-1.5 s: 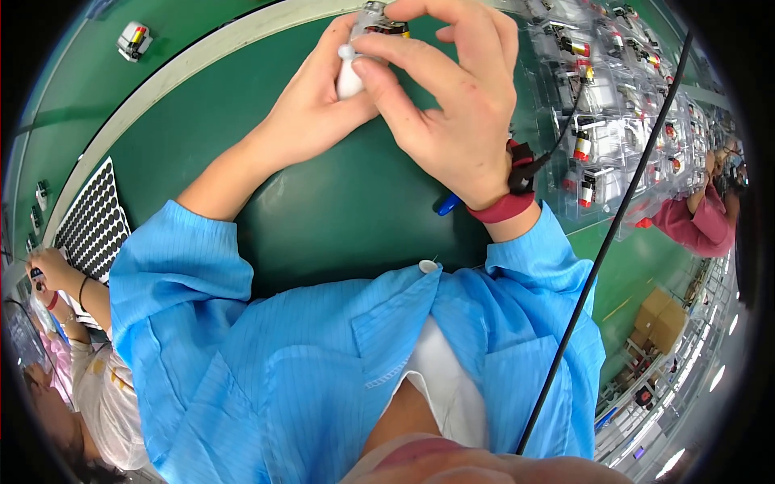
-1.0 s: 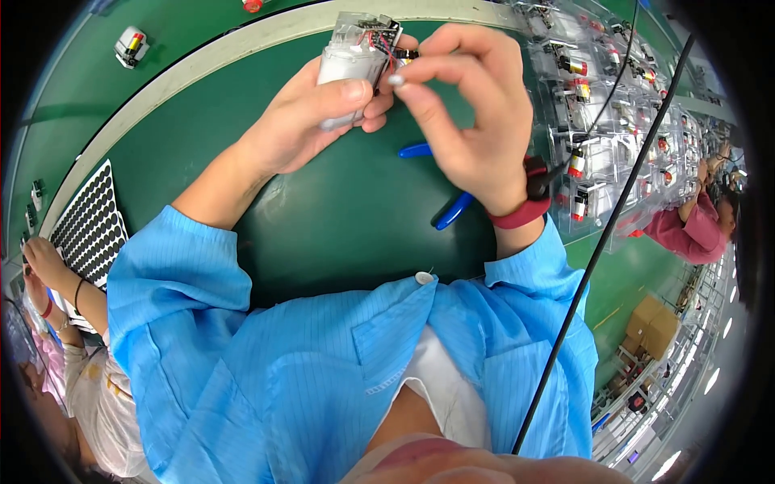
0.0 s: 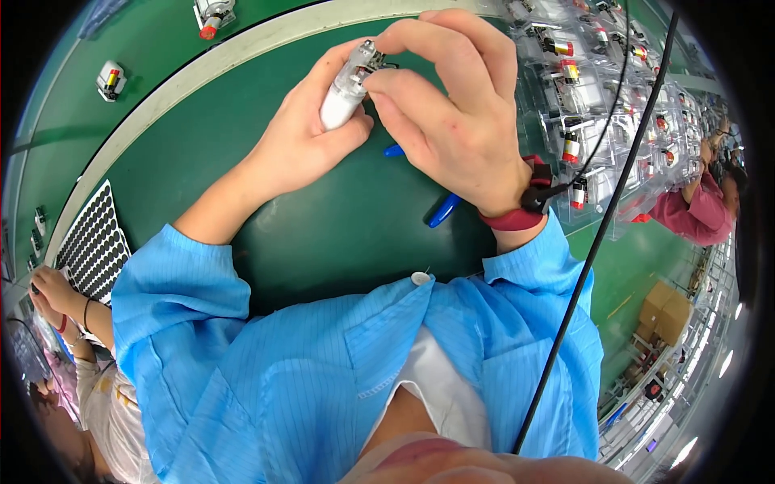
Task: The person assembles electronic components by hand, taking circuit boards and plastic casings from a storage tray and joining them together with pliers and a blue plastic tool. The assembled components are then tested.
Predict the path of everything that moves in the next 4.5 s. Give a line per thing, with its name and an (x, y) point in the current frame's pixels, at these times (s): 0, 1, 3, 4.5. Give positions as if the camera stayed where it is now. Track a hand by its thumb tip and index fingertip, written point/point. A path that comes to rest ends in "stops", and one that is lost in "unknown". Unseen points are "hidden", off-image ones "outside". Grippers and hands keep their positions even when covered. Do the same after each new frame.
blue-handled cutting pliers: (441, 189) (441, 189) (438, 127) (400, 119)
left hand: (362, 121)/(371, 46) (372, 112)/(389, 43) (378, 99)/(369, 44) (346, 101)/(351, 58)
right hand: (390, 101)/(379, 82) (377, 109)/(368, 98) (397, 76)/(398, 90) (380, 101)/(394, 93)

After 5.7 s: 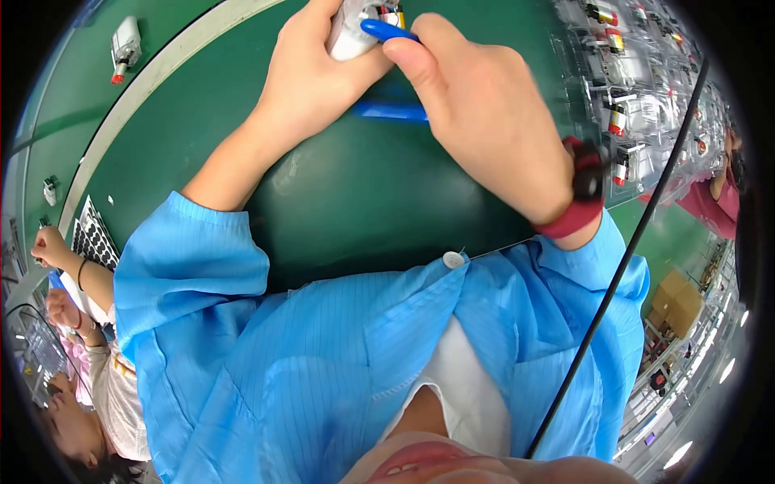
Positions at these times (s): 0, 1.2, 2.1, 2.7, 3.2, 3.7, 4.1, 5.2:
white and clear plastic casing with circuit board: (362, 22) (350, 22) (385, 39) (353, 37) (375, 39) (338, 34) (341, 21) outside
blue-handled cutting pliers: (424, 80) (465, 114) (464, 130) (445, 123) (434, 115) (421, 117) (421, 104) (456, 137)
left hand: (392, 51)/(388, 6) (378, 69)/(369, 7) (401, 64)/(396, 14) (382, 78)/(368, 27) (398, 63)/(392, 22) (379, 49)/outside (367, 66)/outside outside
right hand: (394, 45)/(440, 65) (425, 37)/(456, 96) (404, 64)/(470, 93) (396, 54)/(425, 103) (387, 86)/(442, 85) (362, 42)/(413, 83) (368, 40)/(403, 69) unknown

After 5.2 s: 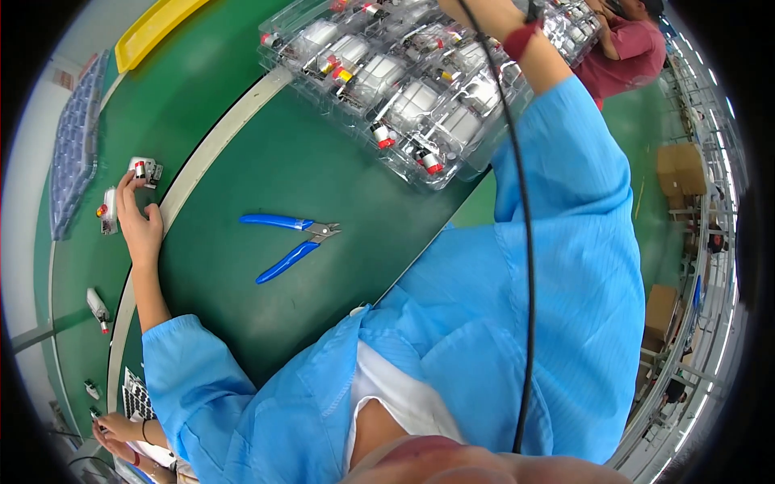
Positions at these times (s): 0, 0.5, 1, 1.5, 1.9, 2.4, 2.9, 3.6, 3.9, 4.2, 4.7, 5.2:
white and clear plastic casing with circuit board: hidden (311, 50) (211, 227) (215, 225) (222, 233) (224, 219) (237, 220) (240, 221) (235, 214) (234, 214) stops
left hand: (144, 206)/(143, 179) (249, 196)/(190, 141) (228, 231)/(229, 199) (234, 234)/(238, 200) (216, 241)/(254, 203) (254, 221)/(223, 173) (258, 227)/(237, 177) (257, 227)/(237, 179) (256, 221)/(228, 175) (258, 215)/(229, 173) (251, 218)/(225, 177) (251, 217)/(225, 176)
right hand: outside (336, 22)/(336, 8) (244, 180)/(215, 188) (213, 216)/(207, 220) (244, 228)/(226, 227) (245, 227)/(220, 216) (246, 223)/(225, 219) (250, 217)/(232, 223) (251, 220)/(232, 224) (247, 228)/(238, 231) (245, 219)/(231, 216) (244, 223)/(227, 227)

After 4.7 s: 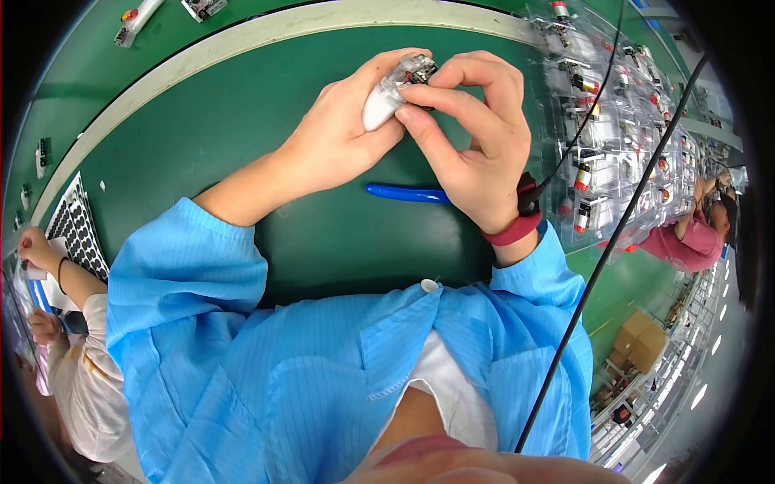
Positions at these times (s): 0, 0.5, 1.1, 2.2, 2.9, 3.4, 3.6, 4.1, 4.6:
white and clear plastic casing with circuit board: (395, 91) (397, 92) (390, 96) (380, 68) (390, 89) (381, 79) (386, 83) (385, 90) (377, 90)
blue-handled cutting pliers: (426, 181) (426, 181) (426, 181) (424, 192) (447, 156) (429, 133) (435, 149) (428, 174) (444, 164)
left hand: (403, 114)/(422, 53) (407, 114)/(428, 54) (404, 120)/(424, 55) (411, 105)/(393, 29) (406, 121)/(400, 56) (405, 114)/(391, 62) (402, 111)/(390, 68) (408, 121)/(397, 66) (390, 126)/(396, 71)
right hand: (410, 112)/(413, 99) (408, 116)/(403, 105) (407, 119)/(396, 96) (424, 181)/(426, 150) (431, 106)/(445, 134) (412, 112)/(451, 120) (425, 106)/(429, 128) (412, 120)/(432, 143) (426, 118)/(441, 145)

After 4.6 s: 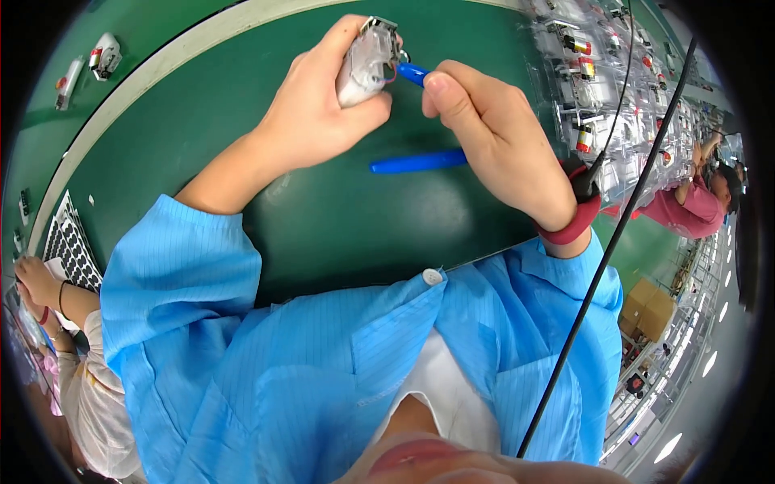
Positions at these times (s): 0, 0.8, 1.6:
blue-handled cutting pliers: (448, 126) (438, 134) (427, 130)
left hand: (385, 97)/(386, 41) (389, 96)/(401, 58) (400, 89)/(399, 53)
right hand: (423, 82)/(440, 112) (403, 90)/(440, 106) (392, 89)/(435, 102)

